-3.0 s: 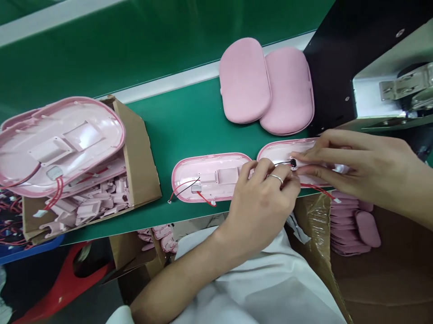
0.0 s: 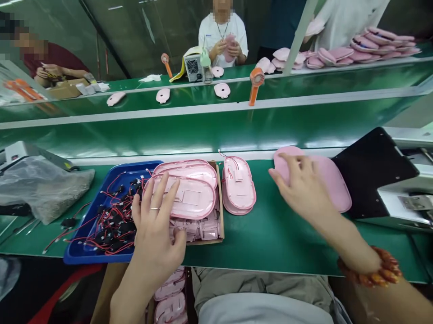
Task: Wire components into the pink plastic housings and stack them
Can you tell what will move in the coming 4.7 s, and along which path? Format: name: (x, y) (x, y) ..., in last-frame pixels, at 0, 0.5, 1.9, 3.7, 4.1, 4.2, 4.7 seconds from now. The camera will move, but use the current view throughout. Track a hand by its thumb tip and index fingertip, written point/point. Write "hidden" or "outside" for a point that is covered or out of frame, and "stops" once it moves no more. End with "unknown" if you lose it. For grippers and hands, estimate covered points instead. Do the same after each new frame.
pink oval case top half: (291, 166) hidden (329, 243) hidden hidden hidden hidden
pink oval case bottom half: hidden hidden (332, 240) (276, 234) (268, 223) stops
left hand: (173, 220)/(181, 182) (185, 197)/(191, 182) (320, 254)/(338, 258) (276, 256)/(281, 252) (186, 288)/(200, 284) (148, 260)/(161, 251) (168, 235)/(163, 237)

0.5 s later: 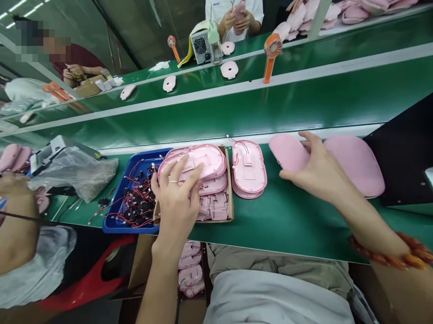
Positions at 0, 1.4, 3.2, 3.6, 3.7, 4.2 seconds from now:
pink oval case bottom half: hidden (350, 223) (287, 217) (278, 206) stops
left hand: (194, 180)/(200, 166) (334, 238)/(355, 242) (285, 238)/(292, 235) (196, 256)/(208, 255) (163, 232)/(174, 226) (181, 215)/(177, 216)

